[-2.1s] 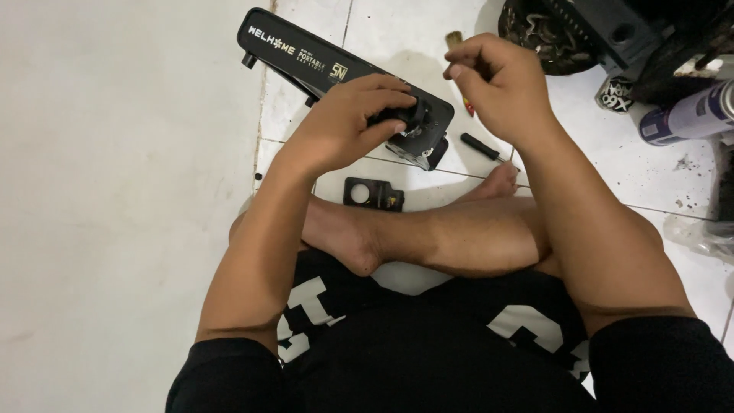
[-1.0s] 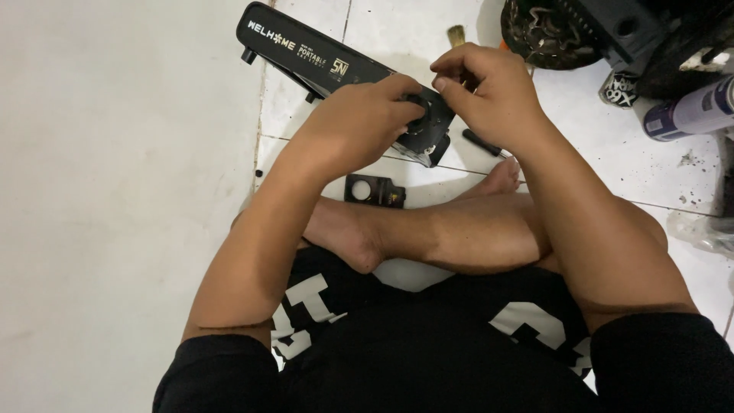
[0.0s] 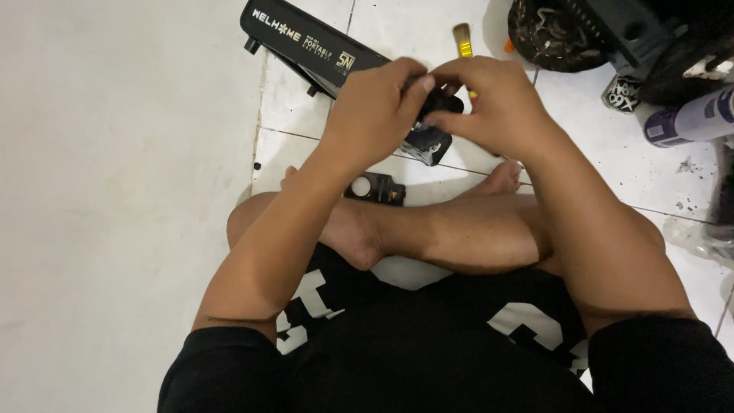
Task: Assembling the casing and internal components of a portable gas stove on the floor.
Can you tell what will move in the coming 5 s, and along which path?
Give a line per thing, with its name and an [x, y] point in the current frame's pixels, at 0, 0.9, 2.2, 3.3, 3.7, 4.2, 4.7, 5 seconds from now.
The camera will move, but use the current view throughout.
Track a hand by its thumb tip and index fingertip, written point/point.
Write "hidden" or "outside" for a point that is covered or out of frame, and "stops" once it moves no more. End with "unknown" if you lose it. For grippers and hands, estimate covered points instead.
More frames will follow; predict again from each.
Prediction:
black portable gas stove body: [342, 64] [342, 64] [342, 64] [354, 70] [356, 76] stops
black control knob: [434, 101] [413, 113] [415, 112] [421, 120] [419, 119] [419, 125] stops
left hand: [422, 83]/[421, 78] [411, 141]/[403, 124] [413, 131]/[412, 98] [420, 128]/[419, 106] [432, 126]/[423, 92] [420, 135]/[428, 101] [420, 127]/[425, 106] [422, 131]/[430, 107]
right hand: [437, 124]/[436, 80] [429, 134]/[416, 96] [444, 105]/[427, 86] [430, 162]/[445, 139] [428, 166]/[436, 143] [441, 165]/[449, 131] [411, 166]/[440, 176] [415, 164]/[440, 178]

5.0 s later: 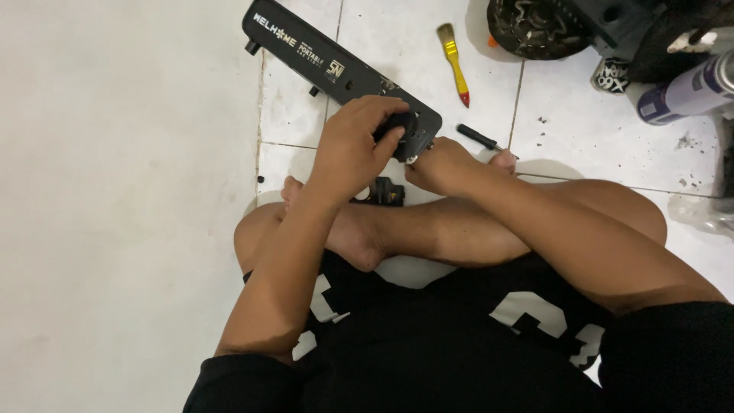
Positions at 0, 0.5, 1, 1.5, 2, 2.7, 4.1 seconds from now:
black portable gas stove body: [342, 76] [339, 74] [337, 70] [345, 70] [362, 103] [365, 111] [356, 118]
black control knob: [400, 125] [400, 119] [377, 112] [328, 130] [296, 162] [305, 172] [313, 179]
left hand: [401, 130]/[407, 105] [389, 133]/[400, 100] [378, 130]/[385, 96] [329, 147]/[319, 124] [291, 179]/[279, 152] [302, 191]/[290, 161] [318, 198]/[302, 166]
right hand: [404, 162]/[430, 174] [404, 158]/[430, 174] [402, 166]/[425, 172] [388, 141]/[402, 159] [365, 178]/[363, 152] [368, 190]/[364, 167] [370, 192]/[368, 172]

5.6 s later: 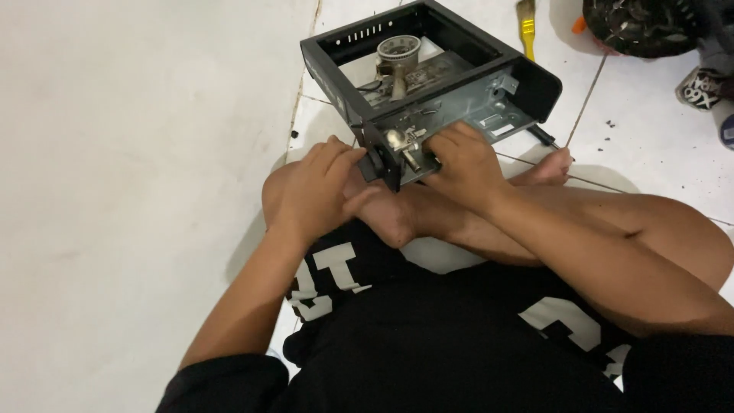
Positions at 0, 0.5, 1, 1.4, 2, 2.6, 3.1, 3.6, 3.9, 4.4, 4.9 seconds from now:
black portable gas stove body: [427, 89] [418, 87] [416, 90] [417, 86] [418, 85] [420, 84] [409, 81] [407, 83] [405, 81] [406, 82] [400, 79]
black control knob: [370, 163] [373, 157] [372, 163] [372, 160] [374, 156] [375, 154] [395, 145] [390, 146] [386, 146] [386, 146] [388, 152]
left hand: [377, 188]/[362, 149] [383, 171]/[358, 154] [386, 170]/[359, 158] [381, 177]/[363, 153] [384, 167]/[361, 151] [375, 163]/[365, 150] [381, 165]/[392, 136] [399, 159]/[379, 132] [400, 160]/[375, 139] [399, 156]/[375, 145] [407, 156]/[386, 136]
right hand: [415, 157]/[430, 154] [415, 160]/[428, 153] [420, 171]/[425, 161] [419, 172]/[428, 159] [423, 163]/[426, 157] [425, 166]/[429, 156] [427, 165]/[439, 156] [426, 161]/[438, 155] [429, 155]/[439, 150] [432, 155]/[439, 150] [427, 161]/[437, 156]

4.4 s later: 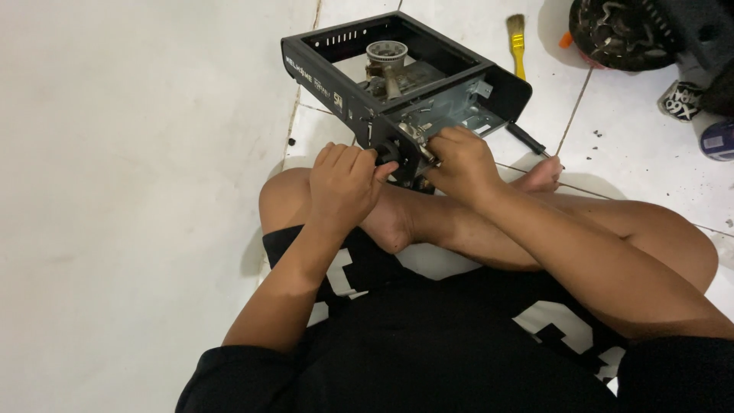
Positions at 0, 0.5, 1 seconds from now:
black control knob: [385, 153] [387, 158] [402, 145]
left hand: [398, 162]/[374, 152] [406, 162]/[385, 143] [406, 147]/[408, 136]

